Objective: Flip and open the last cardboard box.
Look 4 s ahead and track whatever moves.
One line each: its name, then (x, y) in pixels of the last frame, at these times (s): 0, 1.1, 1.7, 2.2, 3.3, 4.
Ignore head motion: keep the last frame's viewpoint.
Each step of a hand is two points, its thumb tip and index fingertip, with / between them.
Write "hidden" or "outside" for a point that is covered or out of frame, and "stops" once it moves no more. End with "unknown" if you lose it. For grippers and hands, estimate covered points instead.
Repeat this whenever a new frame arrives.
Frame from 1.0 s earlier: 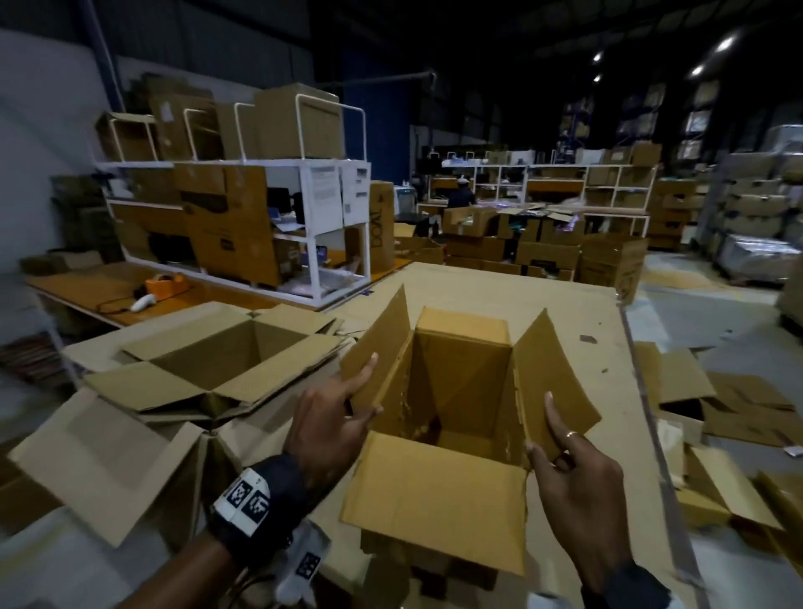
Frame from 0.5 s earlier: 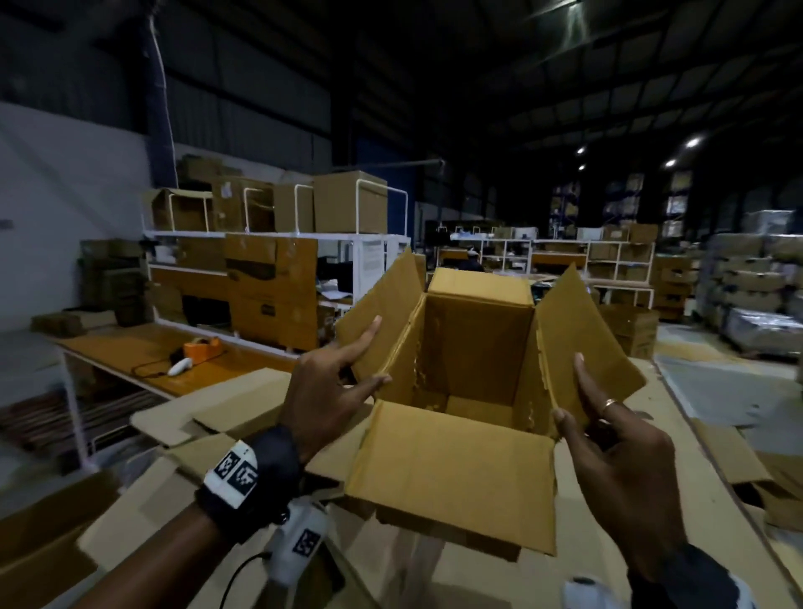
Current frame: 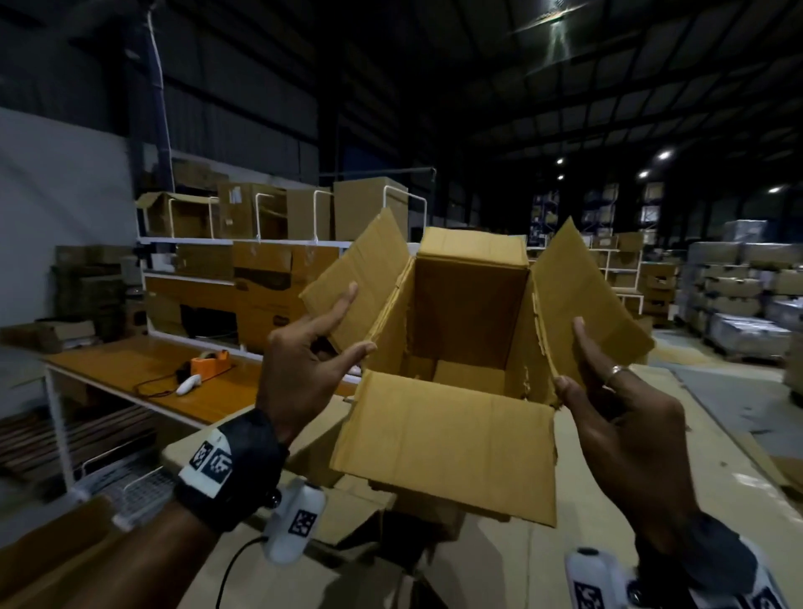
small open yellow-brown cardboard box: (462, 364) (319, 397) (320, 385) (326, 407) (320, 427) (330, 436)
left hand: (373, 348)/(351, 284) (280, 398)/(274, 357) (288, 370)/(284, 332) (292, 397)/(292, 361) (303, 412)/(312, 389) (300, 438)/(315, 411)
right hand: (560, 390)/(587, 321) (372, 419)/(376, 376) (377, 391)/(379, 352) (378, 415)/(380, 378) (358, 427)/(372, 410) (349, 446)/(386, 425)

